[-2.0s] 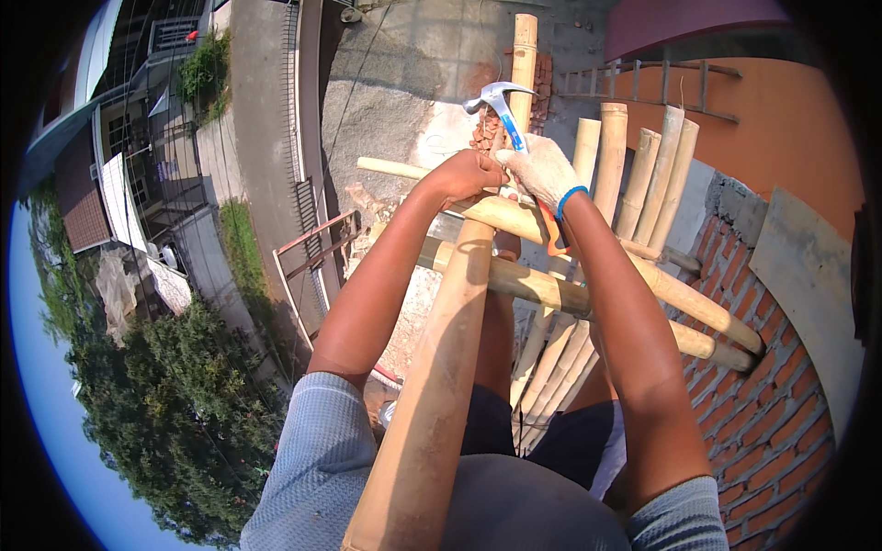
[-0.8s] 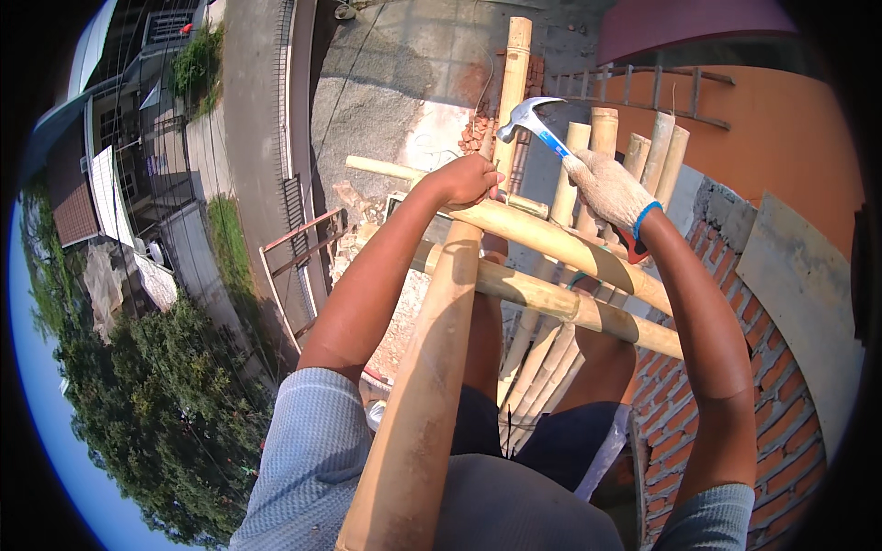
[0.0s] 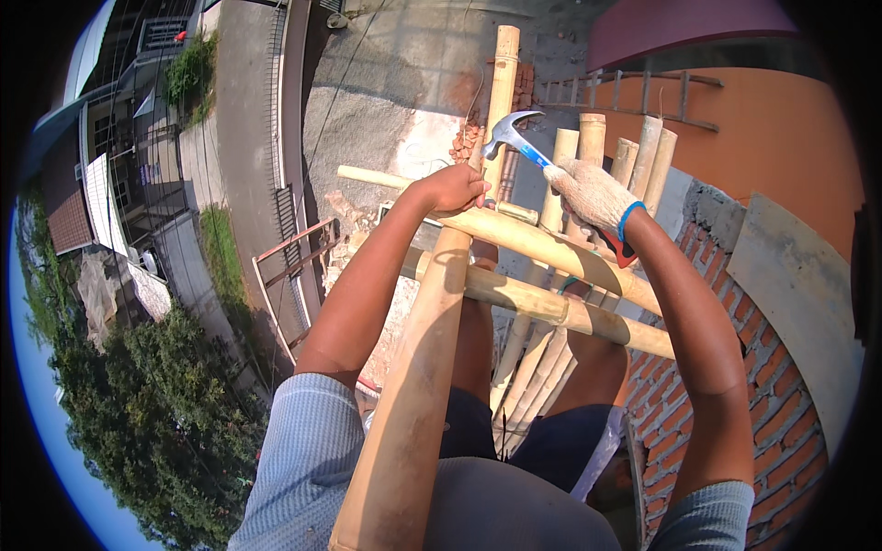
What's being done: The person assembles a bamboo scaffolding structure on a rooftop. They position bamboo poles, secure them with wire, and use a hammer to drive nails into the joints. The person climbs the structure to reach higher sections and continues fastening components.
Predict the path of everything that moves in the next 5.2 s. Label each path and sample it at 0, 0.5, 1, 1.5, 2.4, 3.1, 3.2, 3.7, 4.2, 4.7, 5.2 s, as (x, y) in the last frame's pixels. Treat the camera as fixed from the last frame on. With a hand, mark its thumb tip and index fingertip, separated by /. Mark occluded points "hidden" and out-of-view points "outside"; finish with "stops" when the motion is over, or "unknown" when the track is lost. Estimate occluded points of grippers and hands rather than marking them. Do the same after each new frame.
claw hammer with blue and orange handle: (550, 169) (579, 130) (562, 153) (561, 181) (554, 223) (547, 225) (545, 224) (543, 225) (548, 221) (553, 215) (546, 225)
left hand: (492, 186)/(476, 204) (490, 188)/(475, 205) (491, 189)/(476, 206) (490, 193)/(470, 187) (498, 183)/(499, 200) (491, 188)/(476, 209) (490, 188)/(473, 208) (490, 185)/(477, 207) stops
right hand: (557, 156)/(571, 177) (568, 128)/(581, 156) (551, 150)/(566, 168) (546, 191)/(562, 200) (537, 250)/(559, 236) (530, 264)/(552, 233) (530, 265)/(550, 234) (534, 262)/(532, 237) (534, 256)/(540, 230) (534, 242)/(551, 221) (529, 264)/(549, 233)

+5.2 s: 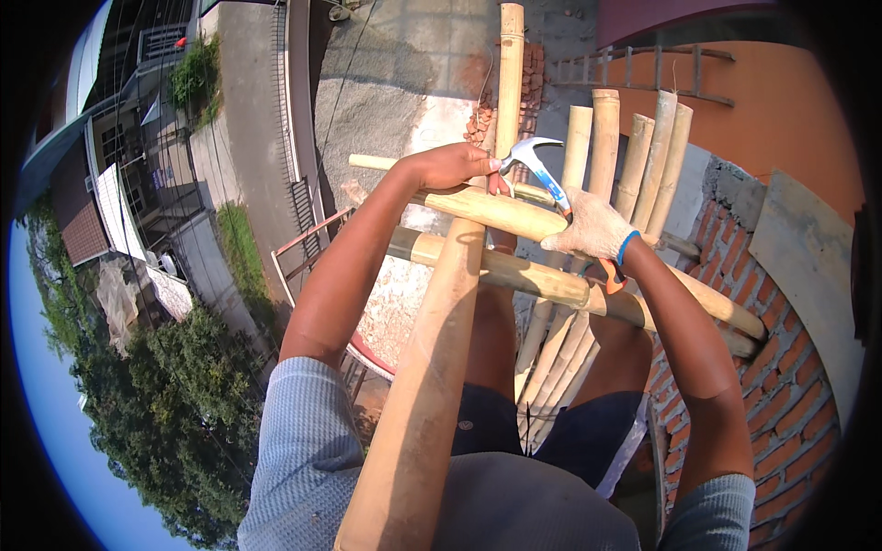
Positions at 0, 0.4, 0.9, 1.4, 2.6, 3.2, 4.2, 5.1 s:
claw hammer with blue and orange handle: (564, 205) (561, 203) (563, 205) (596, 164) (596, 135) (587, 147) (574, 151) (583, 128)
right hand: (547, 246)/(567, 213) (551, 247)/(556, 212) (552, 247)/(557, 212) (587, 169)/(599, 183) (594, 126)/(607, 147) (577, 166)/(592, 175) (582, 133)/(597, 156) (581, 134)/(592, 159)

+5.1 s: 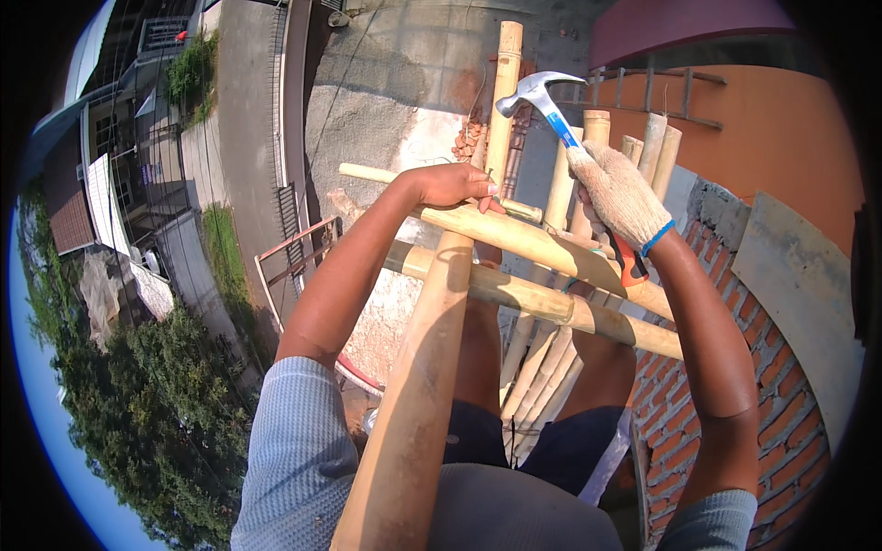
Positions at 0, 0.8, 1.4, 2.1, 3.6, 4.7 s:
claw hammer with blue and orange handle: (575, 149) (556, 184) (562, 159) (587, 122) (566, 167) (545, 202)
left hand: (500, 190)/(478, 212) (499, 190)/(501, 207) (498, 194)/(498, 211) (499, 194)/(498, 212) (498, 203)/(499, 208) (494, 211)/(492, 208)
right hand: (573, 156)/(581, 180) (551, 185)/(566, 197) (557, 164)/(576, 182) (565, 147)/(579, 169) (562, 173)/(576, 190) (544, 203)/(562, 213)

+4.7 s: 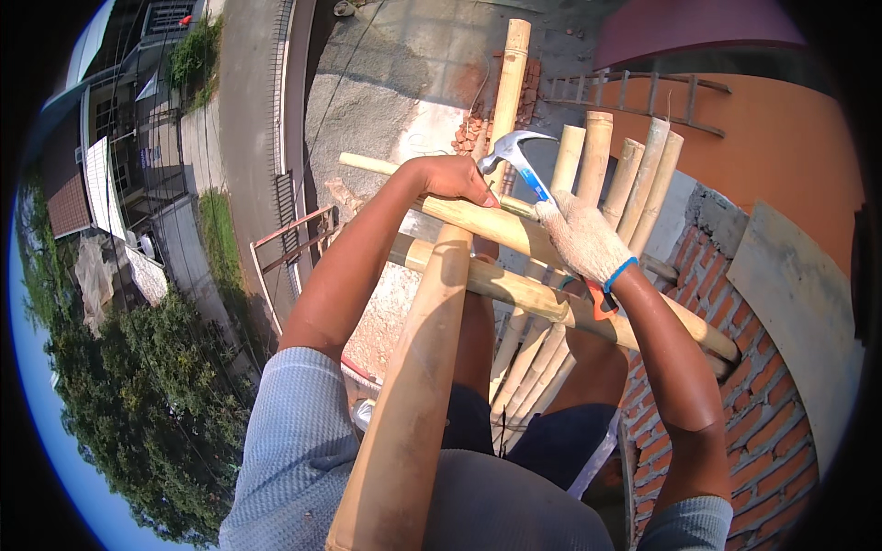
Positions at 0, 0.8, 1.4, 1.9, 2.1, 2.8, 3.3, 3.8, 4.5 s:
claw hammer with blue and orange handle: (546, 200) (571, 215) (569, 187) (552, 212) (553, 213) (557, 205) (546, 222) (543, 216) (560, 196)
left hand: (494, 206)/(492, 204) (490, 211)/(489, 204) (492, 211)/(487, 207) (491, 207)/(486, 207) (493, 206)/(485, 209) (488, 210)/(484, 207) (487, 196)/(487, 198) (450, 177)/(434, 178) (448, 179)/(437, 180)
right hand: (545, 201)/(563, 211) (563, 225)/(571, 235) (559, 198)/(569, 210) (550, 218)/(561, 225) (549, 215)/(561, 223) (548, 212)/(558, 219) (519, 229)/(544, 230) (528, 223)/(544, 228) (555, 207)/(567, 214)

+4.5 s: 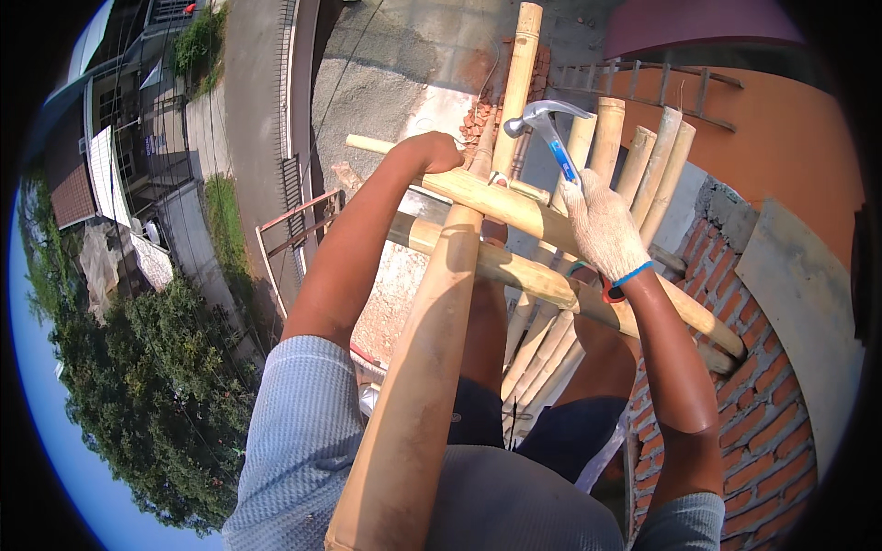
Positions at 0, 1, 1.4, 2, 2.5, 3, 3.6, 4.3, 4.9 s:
claw hammer with blue and orange handle: (572, 179) (640, 169) (622, 174) (607, 181) (655, 246) (649, 279) (593, 374) (597, 367) (655, 287)
left hand: (456, 160)/(446, 161) (457, 162)/(445, 163) (459, 160)/(447, 160) (457, 164)/(447, 166) (465, 136)/(455, 137) (337, 205)/(334, 191) (566, 341)/(574, 332) (557, 371)/(560, 364) (455, 141)/(456, 149)
right hand: (567, 189)/(578, 198) (603, 172)/(600, 189) (558, 198)/(567, 209) (569, 199)/(576, 198) (638, 246)/(640, 253) (627, 277)/(635, 277) (570, 382)/(567, 370) (581, 370)/(584, 370) (643, 286)/(641, 294)

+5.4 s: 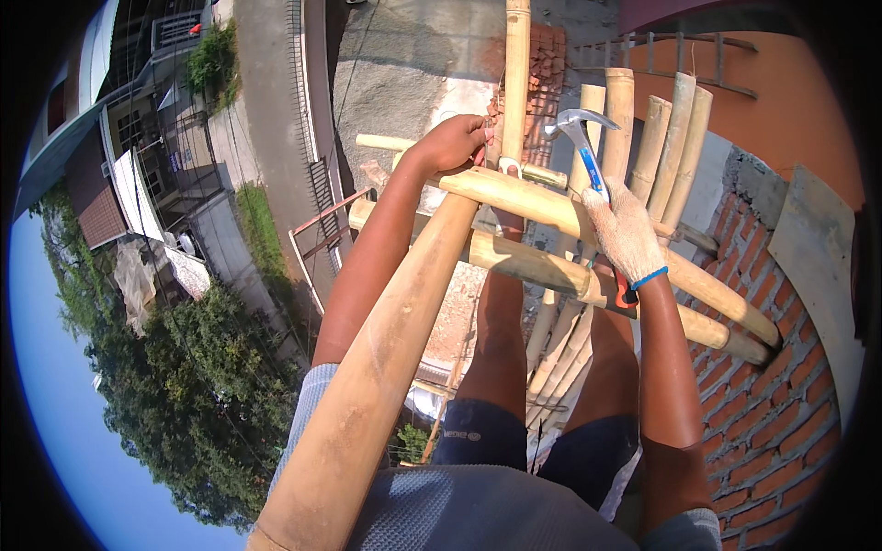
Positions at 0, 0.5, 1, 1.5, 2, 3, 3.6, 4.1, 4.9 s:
claw hammer with blue and orange handle: (598, 187) (604, 192) (604, 192) (607, 173) (596, 124) (575, 113) (563, 123) (576, 82) (582, 83)
left hand: (494, 133)/(486, 150) (498, 134)/(492, 148) (497, 136)/(488, 148) (500, 137)/(487, 146) (502, 141)/(497, 149) (502, 143)/(494, 151) (497, 150)/(497, 156) (500, 148)/(499, 154) (498, 154)/(507, 155)
right hand: (591, 194)/(598, 196) (598, 200)/(603, 214) (595, 201)/(604, 214) (601, 181)/(602, 189) (593, 129)/(598, 135) (573, 120)/(584, 137) (556, 124)/(576, 132) (567, 99)/(577, 124) (578, 89)/(592, 109)

